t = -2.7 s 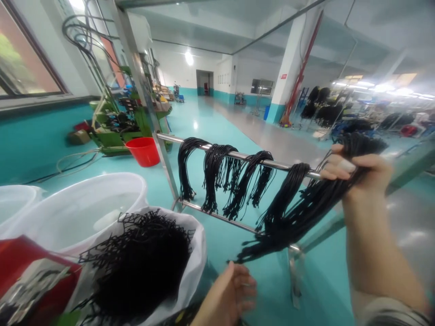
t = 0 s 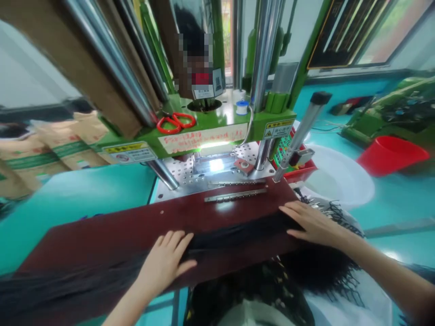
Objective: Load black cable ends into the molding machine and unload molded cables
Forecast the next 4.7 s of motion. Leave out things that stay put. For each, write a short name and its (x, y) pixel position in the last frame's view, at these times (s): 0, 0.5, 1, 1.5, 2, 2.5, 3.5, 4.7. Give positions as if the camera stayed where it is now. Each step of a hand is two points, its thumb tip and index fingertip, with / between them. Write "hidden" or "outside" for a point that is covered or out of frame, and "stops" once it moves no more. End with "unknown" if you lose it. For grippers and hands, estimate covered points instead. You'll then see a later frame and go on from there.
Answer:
large bundle of black cables: (184, 252) (134, 248) (144, 247) stops
small bunch of black cables: hidden hidden hidden (244, 192) (290, 250) (266, 231) (314, 202) (305, 216)
left hand: (192, 258)/(191, 235) (182, 236)/(180, 218) (246, 209)/(243, 206) (240, 197)/(239, 195) (271, 292)/(271, 288) (270, 222)/(269, 228) (320, 205)/(315, 207) (316, 217)/(311, 219)
right hand: (288, 230)/(278, 213) (277, 208)/(266, 202) (283, 208)/(277, 201) (263, 242)/(256, 239) (292, 215)/(279, 212) (264, 217)/(266, 219) (347, 187)/(345, 196) (314, 197)/(313, 195)

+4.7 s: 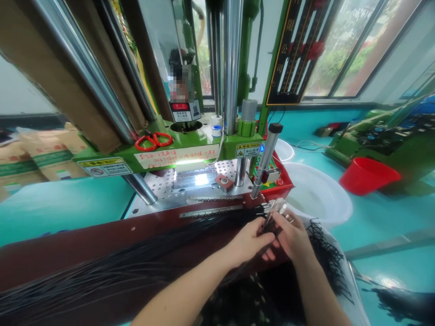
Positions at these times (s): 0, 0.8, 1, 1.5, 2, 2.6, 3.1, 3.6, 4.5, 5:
small bunch of black cables: (267, 232) (261, 252) (242, 254) (196, 243) (195, 245) (206, 248) (210, 246) (206, 246) stops
left hand: (275, 232)/(274, 235) (268, 233)/(273, 242) (247, 233)/(252, 243) (200, 225)/(206, 232) (201, 228)/(203, 233) (216, 234)/(214, 241) (221, 234)/(217, 242) (213, 225)/(211, 233) (209, 226)/(206, 233) (211, 228)/(207, 235)
right hand: (275, 213)/(276, 210) (253, 220)/(241, 219) (238, 215)/(227, 215) (235, 208)/(228, 209) (232, 203)/(227, 205) (222, 221)/(218, 218) (223, 226)/(222, 218) (227, 223)/(226, 216) (224, 226)/(222, 220) (223, 230)/(221, 222)

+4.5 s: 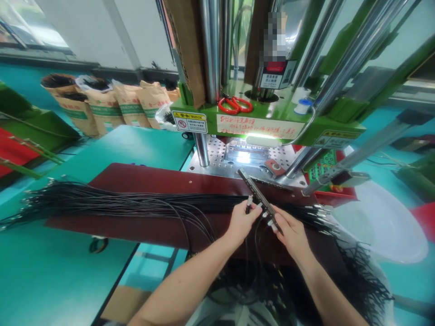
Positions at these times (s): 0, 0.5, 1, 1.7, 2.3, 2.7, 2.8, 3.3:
small bunch of black cables: (254, 225) (254, 226) (250, 224) (250, 223) (247, 223) (246, 226) (247, 227) (248, 229)
metal fixture bar: (260, 198) (258, 199) (259, 199) (257, 201) (255, 204) (252, 207) stops
left hand: (262, 206)/(256, 212) (262, 209)/(256, 214) (249, 199)/(246, 207) (247, 197)/(246, 207) (244, 199)/(237, 206) (243, 199)/(235, 207) (240, 198)/(236, 207) (237, 201)/(234, 217)
right hand: (275, 213)/(270, 206) (274, 216)/(269, 207) (276, 215)/(271, 207) (273, 217)/(269, 209) (273, 218)/(268, 210) (270, 223)/(265, 213) stops

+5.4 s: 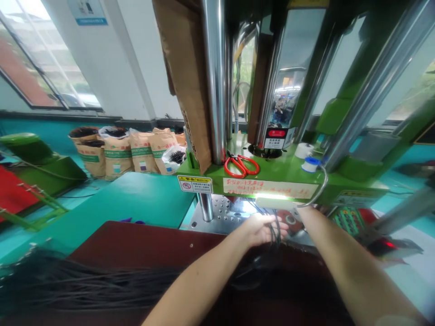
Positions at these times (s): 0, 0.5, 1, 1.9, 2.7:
small bunch of black cables: (275, 231) (271, 227) (268, 224) (264, 223) (265, 229)

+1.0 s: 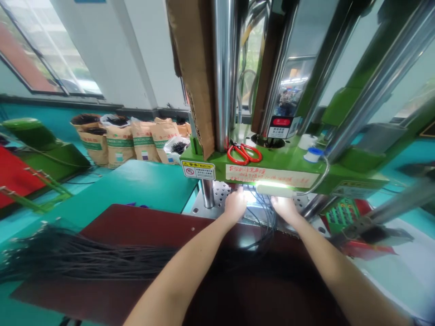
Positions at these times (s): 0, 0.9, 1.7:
left hand: (243, 197)/(242, 189) (251, 193)/(250, 190) (258, 191)/(256, 188)

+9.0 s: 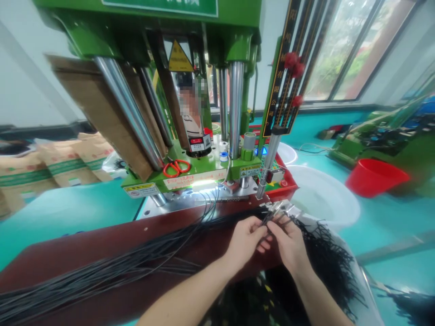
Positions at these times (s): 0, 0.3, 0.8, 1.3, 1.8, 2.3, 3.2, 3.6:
metal fixture bar: (231, 199) (231, 199) (231, 199) (231, 199) (231, 199) (231, 199) (220, 202) (239, 214)
small bunch of black cables: (265, 223) (270, 223) (279, 236) (279, 238) (268, 271) (260, 275) (229, 241) (233, 246)
left hand: (269, 227)/(268, 233) (269, 221)/(270, 230) (275, 232)/(275, 245) (244, 209)/(244, 212) (276, 286)/(279, 300) (269, 249)/(273, 264) (232, 224)/(233, 232) (243, 230)/(239, 236)
right hand: (269, 222)/(270, 221) (278, 217)/(280, 219) (282, 223)/(272, 221) (282, 224)/(270, 222) (264, 258)/(251, 259) (255, 237)/(241, 227) (241, 204)/(236, 204) (251, 231)/(244, 223)

